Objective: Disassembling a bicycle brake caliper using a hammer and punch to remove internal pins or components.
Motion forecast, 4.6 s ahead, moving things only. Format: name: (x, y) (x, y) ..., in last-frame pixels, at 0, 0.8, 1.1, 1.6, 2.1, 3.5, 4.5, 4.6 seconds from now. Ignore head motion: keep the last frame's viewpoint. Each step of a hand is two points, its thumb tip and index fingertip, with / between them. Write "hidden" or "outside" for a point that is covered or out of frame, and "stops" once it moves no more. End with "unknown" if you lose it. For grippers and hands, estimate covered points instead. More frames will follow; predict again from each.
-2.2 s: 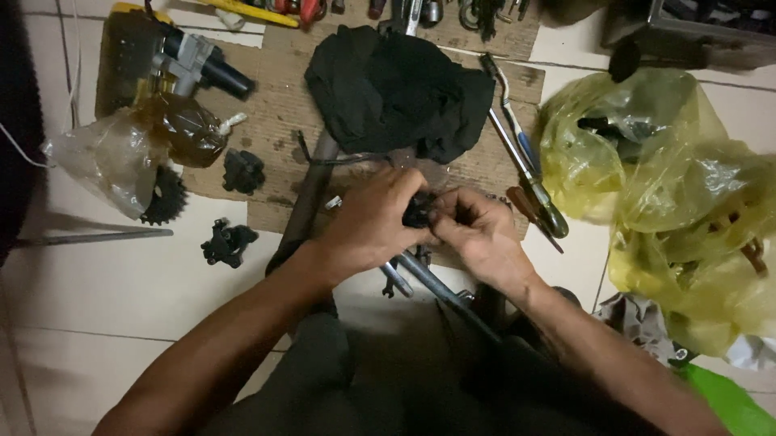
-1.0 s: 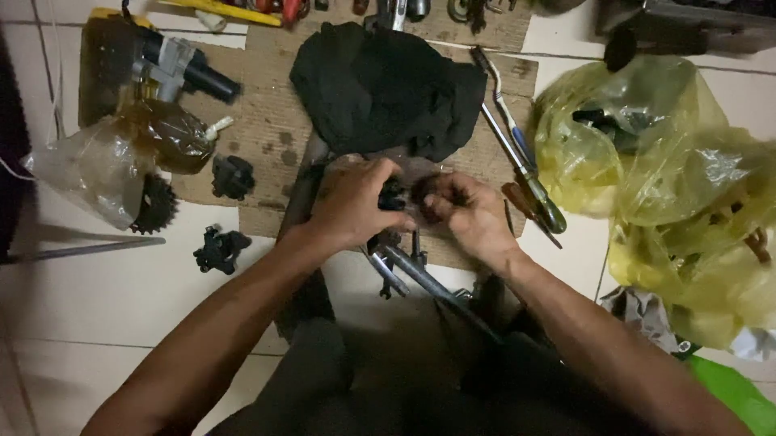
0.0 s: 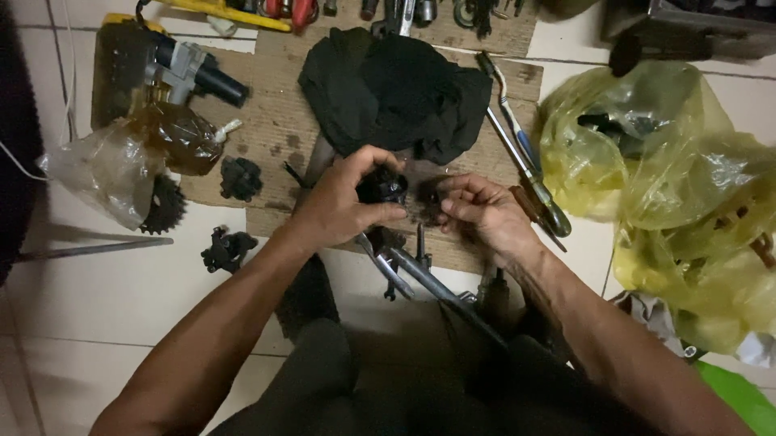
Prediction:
black brake lever body with hose: (383, 188) (389, 188) (377, 179) (348, 175) (366, 194) (368, 189) (406, 203) (407, 202)
small black rubber ring: (438, 197) (448, 195) (449, 192) (463, 188) hidden (454, 184) stops
left hand: (406, 214)/(398, 165) (410, 214)/(408, 167) (402, 208)/(394, 159) (382, 194)/(370, 158) (391, 222)/(384, 166) (391, 219)/(382, 171) (425, 228)/(413, 188) (426, 233)/(413, 189)
right hand: (444, 205)/(440, 188) (460, 198)/(443, 184) (454, 192)/(452, 179) (464, 196)/(466, 182) (452, 180)/(456, 149) (416, 246)/(422, 224) (427, 216)/(436, 196) (427, 217)/(437, 194)

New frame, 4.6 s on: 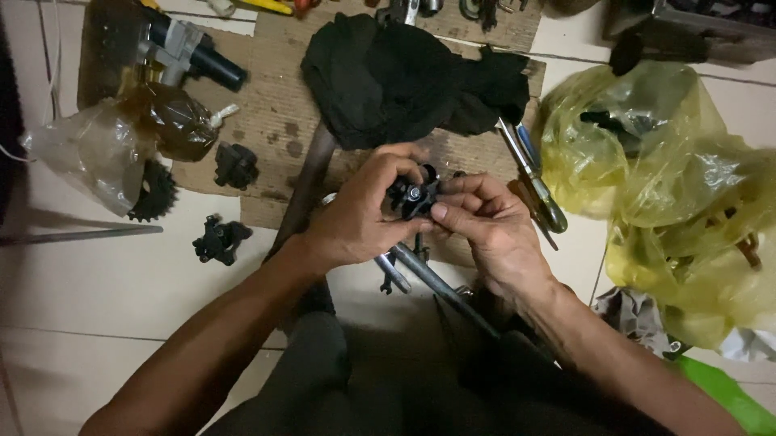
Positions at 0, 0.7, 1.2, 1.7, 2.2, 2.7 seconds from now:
left hand: (432, 225)/(421, 180) (431, 229)/(431, 174) (431, 238)/(422, 179) (427, 240)/(429, 184) (418, 235)/(434, 184) (427, 229)/(436, 171)
right hand: (432, 209)/(442, 186) (435, 212)/(447, 187) (436, 209)/(446, 187) (444, 207)/(447, 195) (443, 206)/(441, 196) (448, 196)/(445, 190)

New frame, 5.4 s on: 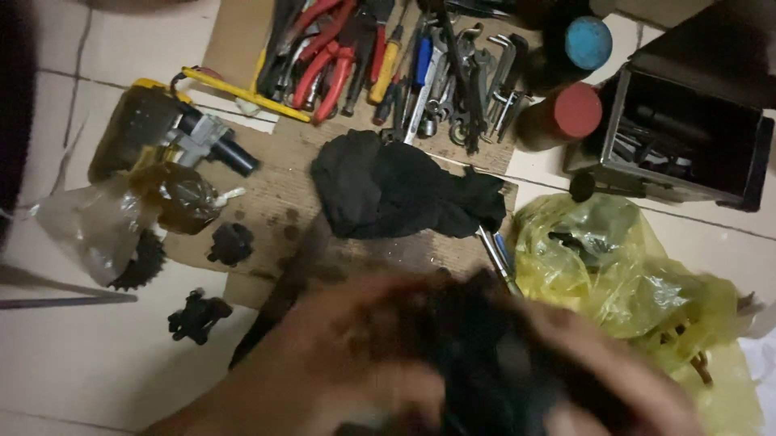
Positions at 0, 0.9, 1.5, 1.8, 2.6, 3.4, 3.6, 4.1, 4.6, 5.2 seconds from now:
black brake lever body with hose: (479, 351) (433, 284) (431, 285) (432, 286) (424, 282) (331, 259) (332, 259) (329, 256) (328, 252) (385, 266)
black cloth rag: (403, 189) (403, 189) (403, 189) (403, 189) (403, 189) (403, 189) (396, 190) (389, 190) (430, 179) (431, 186)
left hand: (426, 354)/(451, 267) (427, 325)/(424, 274) (429, 326)/(422, 272) (425, 318)/(426, 279) (402, 307)/(411, 261) (337, 285)/(325, 240) (333, 282)/(325, 239) (330, 281)/(320, 240) (340, 280)/(320, 234) (376, 282)/(378, 243)
right hand: (544, 381)/(529, 319) (440, 306)/(423, 280) (437, 310)/(423, 285) (433, 310)/(420, 293) (442, 307)/(425, 282) (452, 257)/(454, 227) (466, 245)/(438, 202) (451, 213)/(441, 205) (523, 182)/(529, 171) (417, 291)/(402, 250)

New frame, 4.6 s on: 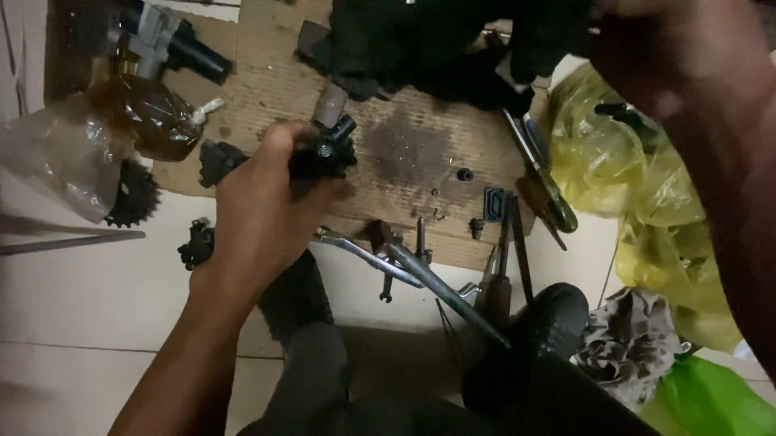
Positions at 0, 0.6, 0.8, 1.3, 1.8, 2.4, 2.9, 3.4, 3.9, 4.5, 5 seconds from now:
black brake lever body with hose: (324, 154) (393, 162) (403, 158) (414, 159) (419, 160) (417, 160) (416, 158) (419, 162) (417, 165) (418, 139) (422, 124)
black cloth rag: (443, 42) (446, 60) stops
left hand: (342, 185)/(310, 132) (385, 183)/(382, 133) (390, 174)/(392, 124) (395, 179)/(408, 129) (400, 177)/(411, 136) (399, 176)/(411, 134) (401, 178)/(410, 131) (402, 183)/(415, 137) (400, 181)/(415, 140) (396, 157)/(391, 105) (417, 131)/(395, 96)
right hand: (578, 14)/outside (435, 186)/(414, 140) (431, 179)/(413, 143) (425, 172)/(421, 134) (427, 183)/(421, 147) (424, 190)/(419, 150) (422, 189)/(419, 150) (424, 194)/(423, 149) (421, 198)/(420, 152) (415, 174)/(421, 134) (403, 159)/(425, 135)

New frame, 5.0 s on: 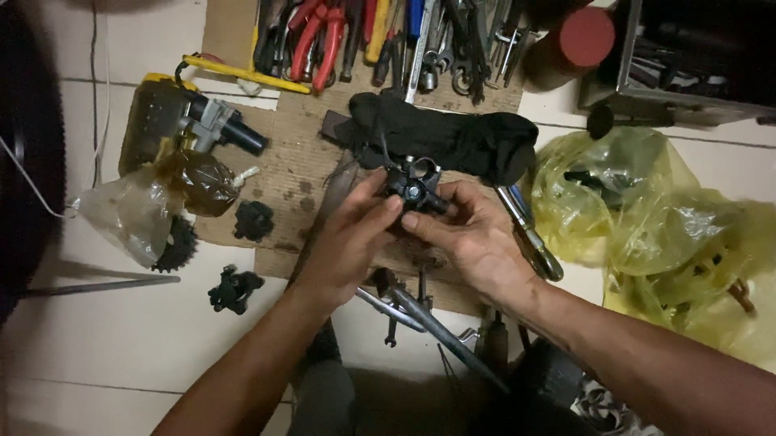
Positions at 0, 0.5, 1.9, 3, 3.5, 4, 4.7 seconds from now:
black brake lever body with hose: (413, 190) (414, 189) (378, 214) (400, 227) stops
left hand: (407, 197)/(394, 169) (394, 198)/(400, 168) (361, 193)/(374, 181) (397, 200)/(402, 192) stops
right hand: (399, 216)/(416, 198) (401, 223)/(411, 204) (486, 241)/(486, 227) (466, 243)/(450, 224) (469, 241)/(451, 226) (466, 250)/(456, 229) (475, 244)/(465, 234)

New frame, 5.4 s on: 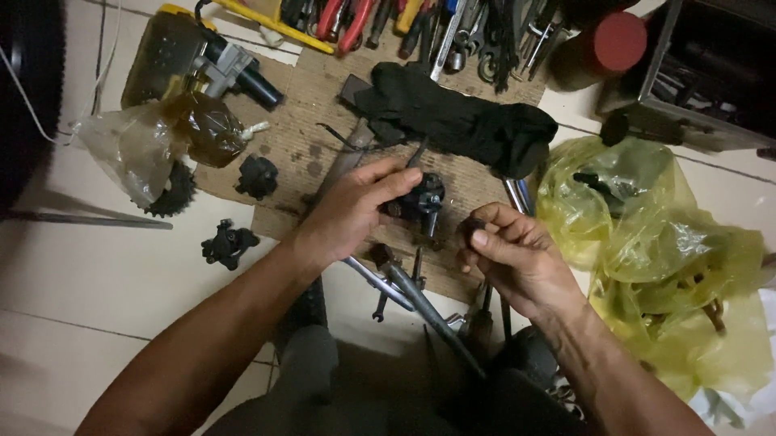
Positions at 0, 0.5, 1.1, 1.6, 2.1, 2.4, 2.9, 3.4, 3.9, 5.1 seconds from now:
black brake lever body with hose: (420, 199) (419, 201) (418, 198) (422, 198) (412, 188) (404, 185) (421, 196) (433, 203) (434, 208) (429, 194)
left hand: (424, 170)/(430, 169) (428, 170)/(434, 171) (420, 171)/(429, 171) (423, 172)/(429, 171) (417, 162)/(414, 157) (401, 158)/(394, 150) (426, 175)/(428, 165) (427, 175)/(429, 171) (428, 180)/(428, 175) (412, 176)/(426, 174)
right hand: (472, 237)/(469, 226) (480, 231)/(475, 221) (458, 238)/(473, 226) (470, 224)/(483, 212) (473, 222)/(476, 207) (474, 226)/(480, 204) (456, 204)/(456, 192) (458, 214)/(459, 206) (455, 213)/(454, 209) (445, 232)/(459, 182)

